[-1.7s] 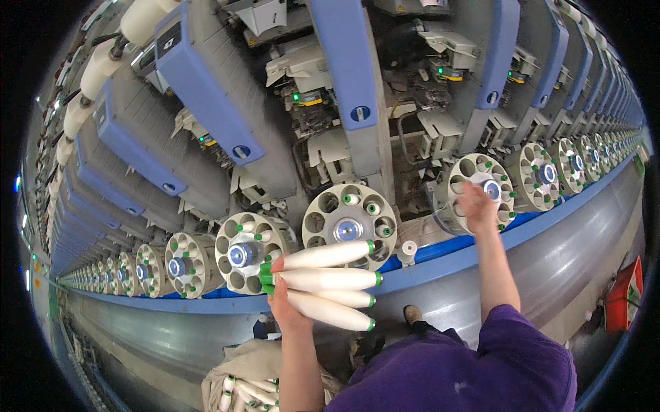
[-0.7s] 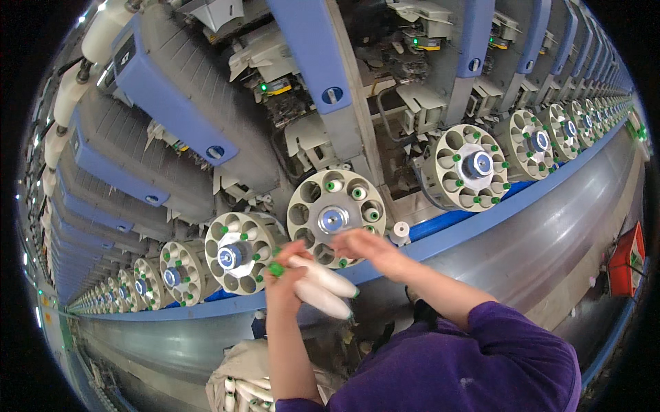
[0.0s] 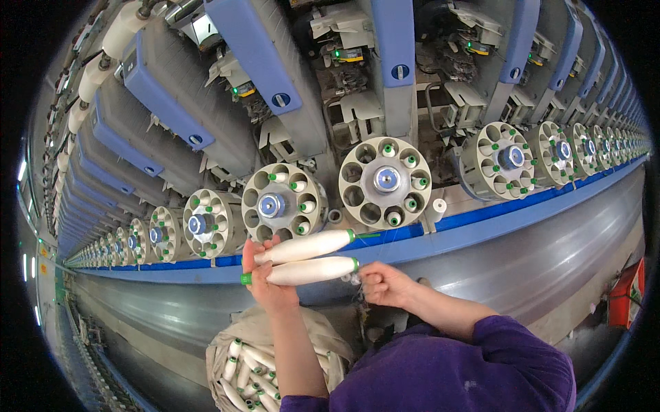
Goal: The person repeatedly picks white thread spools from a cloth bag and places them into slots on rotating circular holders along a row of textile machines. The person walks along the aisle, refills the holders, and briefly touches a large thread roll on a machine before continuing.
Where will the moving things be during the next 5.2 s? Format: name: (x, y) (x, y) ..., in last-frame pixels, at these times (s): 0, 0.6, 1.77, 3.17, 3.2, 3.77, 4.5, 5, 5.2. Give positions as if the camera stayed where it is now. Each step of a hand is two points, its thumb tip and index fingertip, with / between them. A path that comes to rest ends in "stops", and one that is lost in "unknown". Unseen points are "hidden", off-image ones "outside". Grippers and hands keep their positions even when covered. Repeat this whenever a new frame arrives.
beige cloth bag of spools: (266, 366) (266, 366) (266, 366) (266, 366) (266, 366) (248, 377) (241, 379) (227, 371) (227, 371)
bunch of white thread spools: (306, 260) (312, 258) (376, 208) (380, 214) (380, 214) hidden hidden hidden hidden
bunch of white thread spools: hidden hidden hidden hidden hidden hidden (231, 382) (242, 392) (237, 379)
left hand: (266, 266)/(246, 238) (270, 263)/(253, 238) (372, 189)/(364, 173) (403, 214)/(405, 216) (401, 227)/(401, 227) outside (233, 380)/(224, 381) (241, 385)/(236, 386) (235, 371)/(226, 374)
right hand: (372, 263)/(374, 268) (357, 211)/(354, 236) (451, 160)/(452, 173) (442, 269)/(428, 277) (435, 260)/(424, 270) (329, 337)/(326, 333) (261, 346)/(262, 331) (275, 342)/(276, 325) (274, 347)/(268, 323)

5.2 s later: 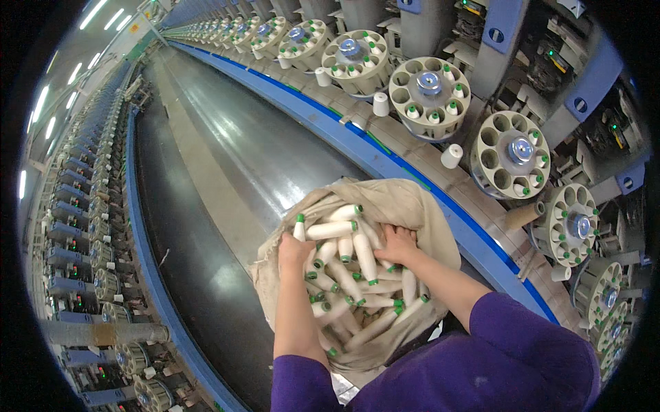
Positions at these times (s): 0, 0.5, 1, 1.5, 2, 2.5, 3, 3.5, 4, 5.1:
bunch of white thread spools: (302, 252) (324, 287) (380, 299) (476, 159) (482, 145) (456, 147) (452, 137) (455, 134) (452, 131) (463, 119)
left hand: (311, 244)/(293, 238) (330, 275)/(314, 256) (369, 263)/(383, 262) (465, 114)/(458, 97) (480, 104)/(468, 94) (439, 104)/(432, 96) (440, 92)/(434, 83) (440, 89)/(432, 80) (435, 87)/(424, 79) (459, 85)/(448, 77)
right hand: (376, 252)/(389, 225) (404, 276)/(404, 235) (408, 298)/(399, 285) (579, 194)/(577, 206) (525, 153)/(522, 147) (530, 146)/(526, 145) (522, 168)/(508, 162) (504, 168)/(497, 165) (579, 185)/(577, 182) (546, 159)/(539, 162)

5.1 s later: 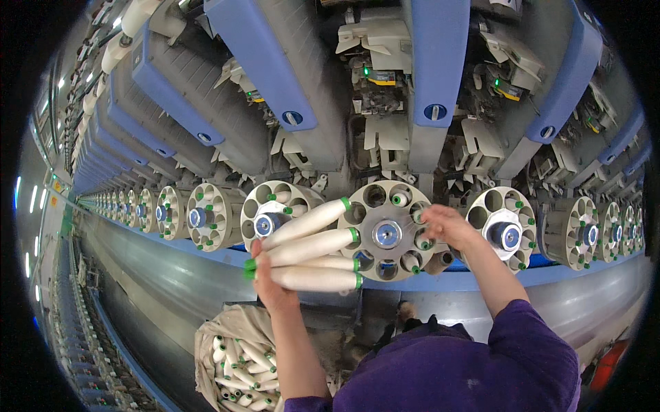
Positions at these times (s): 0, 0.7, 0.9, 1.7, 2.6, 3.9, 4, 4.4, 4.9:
bunch of white thread spools: (307, 250) (342, 253) (354, 244) (363, 246) stops
pair of white thread spools: hidden hidden hidden hidden hidden (297, 365) (296, 361) (303, 341) (347, 344)
bunch of white thread spools: hidden hidden hidden hidden hidden hidden hidden (240, 397) (282, 373)
left hand: (268, 254)/(262, 237) (337, 261)/(318, 253) (366, 250)/(344, 238) (306, 303)/(293, 295) (331, 375)/(329, 376) outside outside (221, 393)/(222, 392) (303, 352)/(299, 350)
right hand: (420, 219)/(415, 224) (412, 252)/(408, 259) (412, 262)/(407, 269) (397, 230)/(395, 222) (336, 356)/(329, 358) (317, 358)/(311, 350) (313, 354)/(307, 345) (306, 329)/(302, 319) (358, 329)/(358, 316)

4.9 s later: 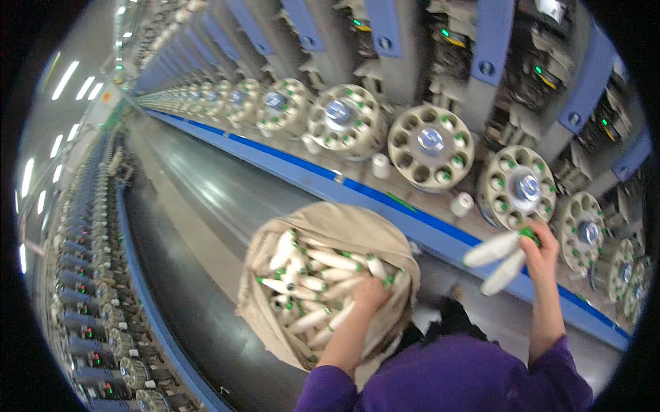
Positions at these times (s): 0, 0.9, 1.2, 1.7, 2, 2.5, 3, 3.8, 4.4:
pair of white thread spools: (499, 260) (607, 243) (608, 236) (584, 288) (585, 291) (518, 283) hidden hidden hidden
bunch of white thread spools: (345, 309) (462, 276) (571, 273) (558, 273) (456, 274) (423, 289) (381, 198) (399, 148) (376, 131)
left hand: (384, 290)/(376, 288) (450, 243)/(453, 250) (576, 235)/(576, 249) (560, 235)/(564, 247) (439, 229)/(451, 236) (409, 252)/(422, 254) (333, 166)/(348, 151) (362, 126)/(363, 119) (348, 106)/(353, 99)
right hand: (521, 240)/(522, 229) (632, 225)/(627, 218) (624, 223)/(621, 216) (578, 244)/(571, 253) (600, 245)/(596, 246) (518, 275)/(507, 282) (476, 230)/(470, 252) (505, 151)/(501, 163) (467, 144)/(462, 150)

